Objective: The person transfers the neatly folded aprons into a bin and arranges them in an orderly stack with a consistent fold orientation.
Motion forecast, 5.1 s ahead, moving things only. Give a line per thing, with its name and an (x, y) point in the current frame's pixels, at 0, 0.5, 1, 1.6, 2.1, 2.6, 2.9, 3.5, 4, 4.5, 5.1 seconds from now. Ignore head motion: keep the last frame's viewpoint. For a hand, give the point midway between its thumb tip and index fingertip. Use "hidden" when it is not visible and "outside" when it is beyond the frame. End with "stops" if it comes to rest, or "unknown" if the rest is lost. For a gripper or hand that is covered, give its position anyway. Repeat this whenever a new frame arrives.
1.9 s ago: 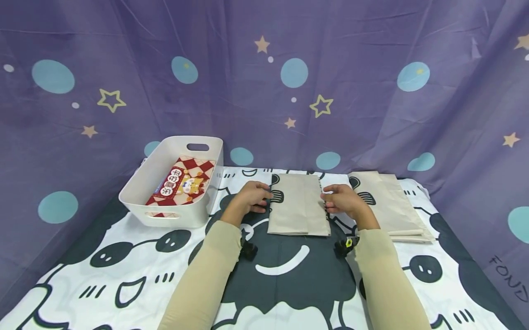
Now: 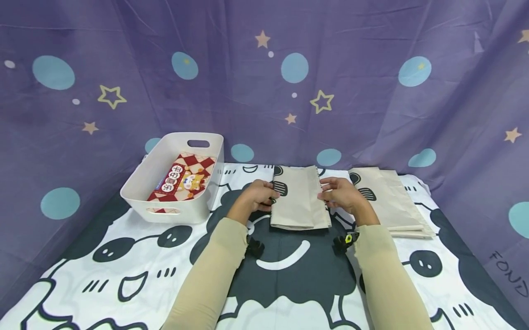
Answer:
folded beige apron with black print: (298, 196) (299, 193) (299, 189) (299, 182) (295, 178) (286, 171) (279, 169) (260, 165) (243, 163) (230, 160) (211, 161)
left hand: (271, 191) (272, 187) (273, 183) (271, 175) (267, 171) (256, 164) (249, 162) (230, 157) (214, 155) (200, 152) (183, 153)
right hand: (312, 189) (313, 186) (315, 180) (315, 172) (311, 167) (303, 161) (296, 159) (278, 155) (263, 152) (250, 150) (232, 151)

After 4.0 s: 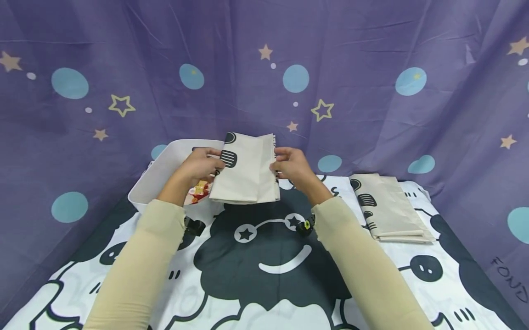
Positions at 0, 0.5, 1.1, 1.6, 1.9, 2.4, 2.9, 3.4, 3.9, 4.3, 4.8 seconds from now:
folded beige apron with black print: (246, 168) (234, 165) (216, 165) (204, 166) (199, 165) (192, 165) (186, 166) (183, 174) (188, 183) stops
left hand: (218, 160) (205, 157) (189, 158) (179, 158) (174, 157) (166, 156) (161, 156) (159, 157) (162, 160) (168, 162) (179, 160)
right hand: (265, 158) (253, 156) (236, 156) (225, 157) (219, 158) (210, 162) (205, 164) (205, 166) (209, 165) (221, 164) (240, 162)

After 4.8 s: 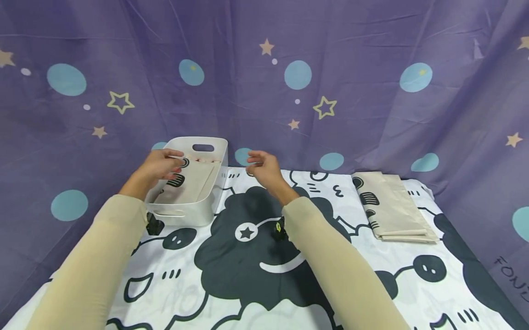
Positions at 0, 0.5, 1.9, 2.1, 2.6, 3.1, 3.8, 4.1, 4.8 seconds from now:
left hand: (179, 159) (194, 158) (238, 158) (245, 159) (263, 165) (283, 174) (315, 188) (324, 192) (351, 205)
right hand: (241, 161) (263, 162) (328, 165) (338, 167) (365, 173) (387, 182) (403, 196) (409, 202) (408, 208)

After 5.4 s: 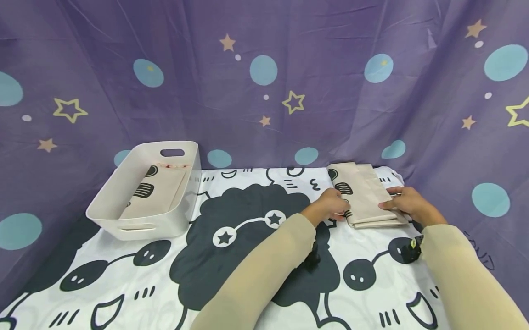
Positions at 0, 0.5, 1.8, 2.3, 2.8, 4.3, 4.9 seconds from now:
folded beige apron with black print: (365, 194) (364, 194) (357, 181) (346, 176) (334, 175) (294, 178) (281, 181)
left hand: (340, 200) (342, 201) (332, 187) (322, 184) (307, 184) (271, 187) (255, 190)
right hand: (377, 199) (375, 199) (367, 185) (358, 180) (346, 178) (310, 182) (295, 183)

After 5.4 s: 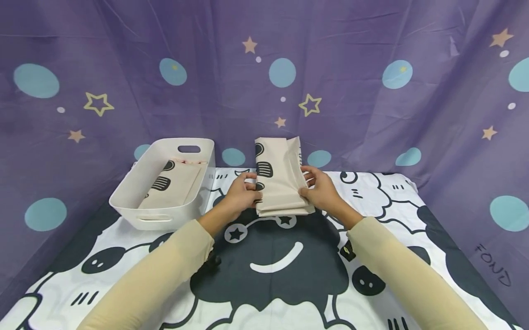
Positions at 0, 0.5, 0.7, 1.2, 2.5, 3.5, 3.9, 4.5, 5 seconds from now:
folded beige apron with black print: (281, 176) (272, 171) (269, 169) (260, 163) (230, 158) (204, 161) (195, 160) (184, 161) (175, 164)
left hand: (255, 185) (244, 180) (240, 177) (231, 171) (198, 166) (172, 168) (163, 166) (151, 166) (144, 168)
right hand: (295, 179) (285, 174) (282, 171) (274, 163) (244, 161) (218, 163) (210, 163) (199, 166) (192, 170)

